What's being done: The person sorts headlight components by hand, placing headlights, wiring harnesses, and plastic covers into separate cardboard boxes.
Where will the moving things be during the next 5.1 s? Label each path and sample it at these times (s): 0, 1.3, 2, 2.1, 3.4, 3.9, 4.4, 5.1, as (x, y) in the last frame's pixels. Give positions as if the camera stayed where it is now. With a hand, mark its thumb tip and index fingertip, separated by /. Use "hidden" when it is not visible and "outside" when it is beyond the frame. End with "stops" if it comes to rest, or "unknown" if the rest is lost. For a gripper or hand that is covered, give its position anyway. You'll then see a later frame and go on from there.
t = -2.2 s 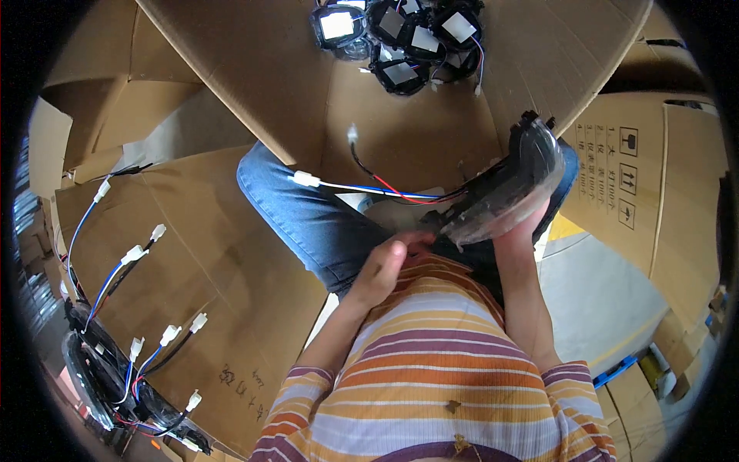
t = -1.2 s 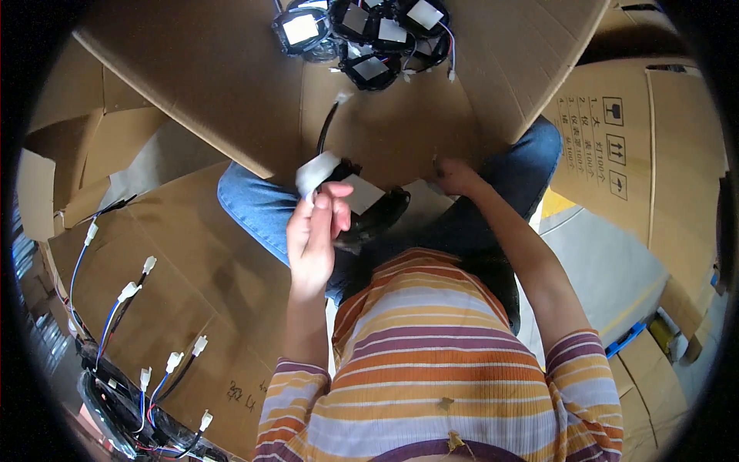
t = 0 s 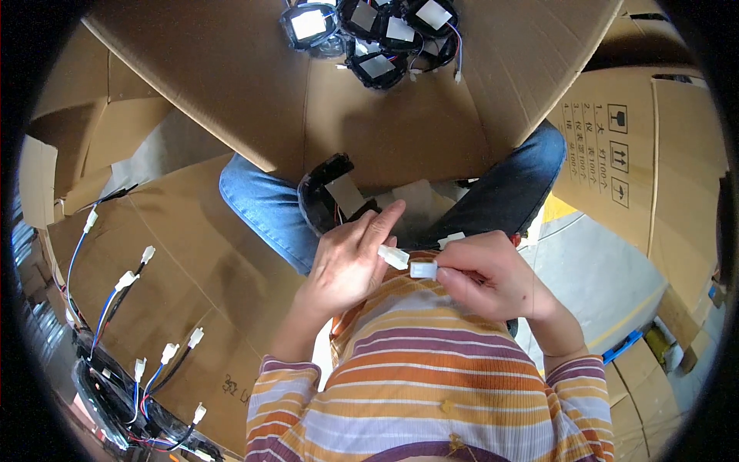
black headlight with wire leads: (339, 199) (391, 206) (388, 213) (382, 210) hidden hidden hidden hidden
black headlight with wire leads: (363, 16) (363, 16) (363, 16) (363, 16) (363, 16) (363, 16) (361, 10) (354, 49)
small white test plug: (424, 270) (468, 274) (457, 270) (452, 283) (485, 256) (472, 232) (476, 204) (471, 203)
left hand: (385, 250)/(398, 203) (378, 257)/(388, 258) (384, 251)/(376, 272) (386, 254)/(377, 273) unknown
right hand: (440, 282)/(444, 280) (485, 279)/(487, 277) (470, 286)/(486, 284) (470, 287)/(487, 285) (496, 260)/(496, 259) (483, 244)/(483, 242) (487, 210)/(481, 218) (484, 210)/(478, 215)

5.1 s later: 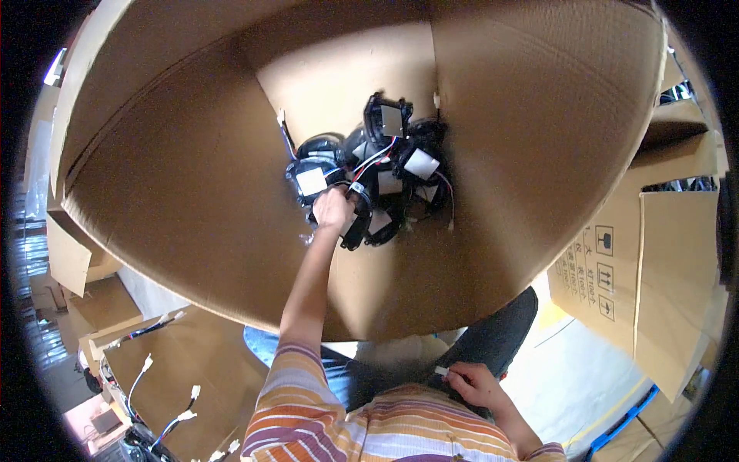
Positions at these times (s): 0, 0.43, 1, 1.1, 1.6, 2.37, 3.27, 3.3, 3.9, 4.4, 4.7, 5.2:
black headlight with wire leads: (350, 219) (381, 327) (365, 371) (360, 370) (385, 396) (385, 378) (384, 388) (385, 388) (379, 392) (378, 393) (374, 399) outside
small white test plug: (441, 371) (442, 390) (426, 439) (410, 442) (400, 429) (427, 415) (439, 441) (440, 441) (442, 430) (430, 446) (451, 443) (457, 427)
left hand: (354, 200)/(345, 195) (373, 317)/(382, 313) (391, 390)/(391, 370) (393, 392)/(389, 370) (386, 395)/(369, 367) (387, 391)/(392, 381) (372, 421)/(376, 420) (372, 421)/(377, 420) (386, 434)/(388, 433) (386, 435)/(388, 437) (381, 447)/(385, 445) outside
right hand: (450, 378)/(448, 378) (449, 399)/(450, 394) (434, 445)/(434, 436) (421, 447)/(422, 440) (408, 437)/(411, 432) (436, 420)/(437, 416) (451, 439)/(452, 436) (452, 440)/(452, 438) (453, 434)/(454, 434) (444, 447)/(447, 446) (462, 443)/(463, 442) (465, 428)/(467, 426)

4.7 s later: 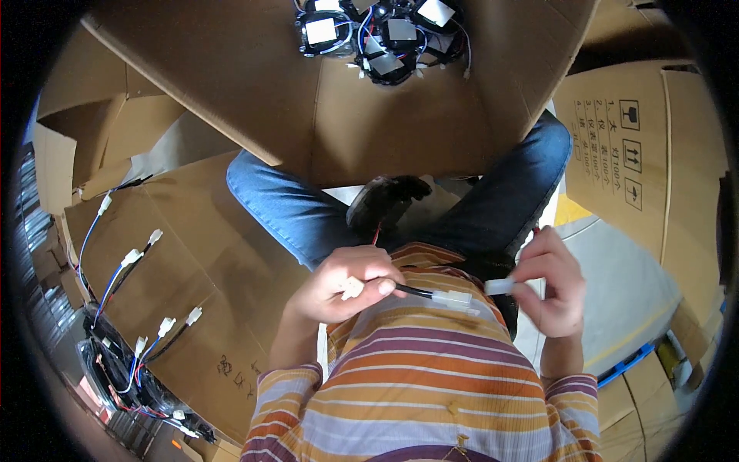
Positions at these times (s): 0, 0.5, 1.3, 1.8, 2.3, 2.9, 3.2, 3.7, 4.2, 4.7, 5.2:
black headlight with wire leads: (385, 203) hidden (143, 426) outside outside hidden hidden hidden hidden hidden hidden
black headlight with wire leads: (321, 31) (321, 31) (321, 31) (321, 31) (321, 31) (321, 31) (319, 30) (335, 39) (376, 114) (395, 198) (407, 190)
small white test plug: (498, 286) (501, 263) (507, 226) (498, 234) (494, 238) (479, 226) (477, 217) (468, 205) (472, 232) (462, 254) (493, 257)
left hand: (393, 289)/(397, 290) (157, 450)/(148, 421) (117, 437)/(110, 430) unknown
right hand: (511, 289)/(517, 282) (511, 267)/(516, 262) (518, 229)/(523, 224) (511, 237)/(516, 234) (507, 241)/(514, 237) (497, 229)/(497, 225) (492, 220)/(492, 220) (484, 209)/(484, 209) (488, 238)/(490, 232) (480, 258)/(481, 251) (510, 257)/(514, 253)

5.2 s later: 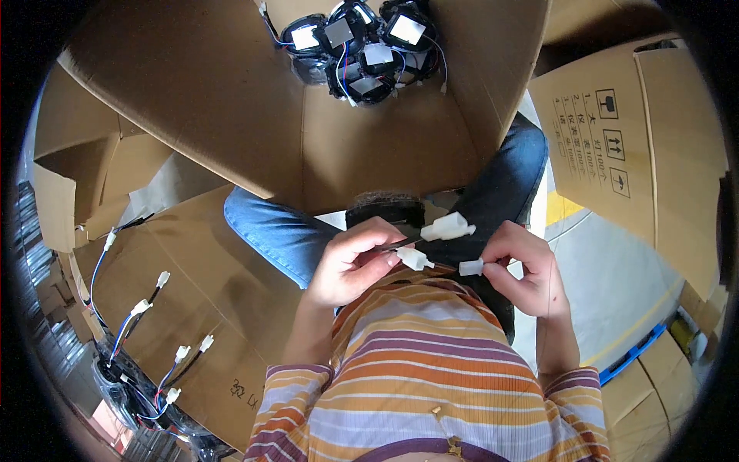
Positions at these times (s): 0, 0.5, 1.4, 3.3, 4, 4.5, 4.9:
small white test plug: (471, 268) (461, 288) (490, 280) (470, 269) (471, 215) (469, 214) (466, 235)
left hand: (395, 255)/(403, 244) (398, 283)/(396, 285) (399, 264)/(412, 250) (158, 253)/(149, 237) (349, 80)/(333, 76) (340, 61)/(342, 63) (320, 74)/(343, 52)
right hand: (488, 266)/(490, 262) (484, 286)/(486, 281) (506, 276)/(509, 272) (484, 273)/(484, 269) (482, 216)/(482, 215) (478, 215)/(477, 216) (482, 238)/(481, 237)

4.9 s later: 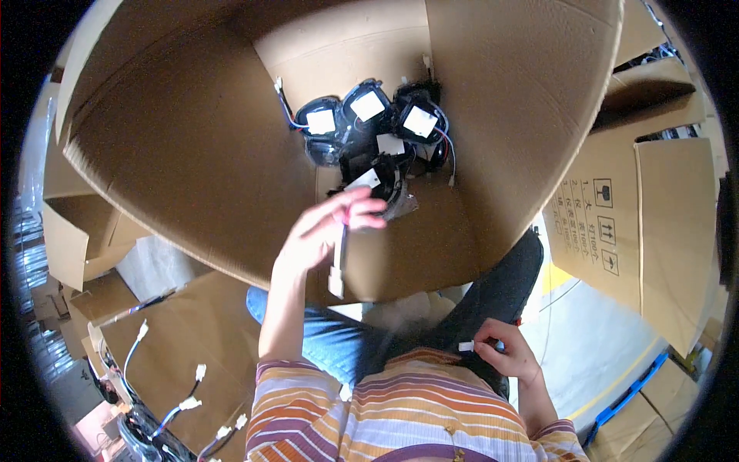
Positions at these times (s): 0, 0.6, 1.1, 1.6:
black headlight with wire leads: (369, 185) (408, 339) (388, 341) (416, 353)
small white test plug: (466, 346) (460, 394) (450, 395) (443, 392)
left hand: (349, 219)/(369, 191) (417, 341)/(422, 341) (422, 369)/(434, 347) (424, 396)/(430, 384)
right hand: (479, 350)/(478, 347) (472, 394)/(475, 392) (462, 394)/(465, 391) (458, 391)/(461, 385)

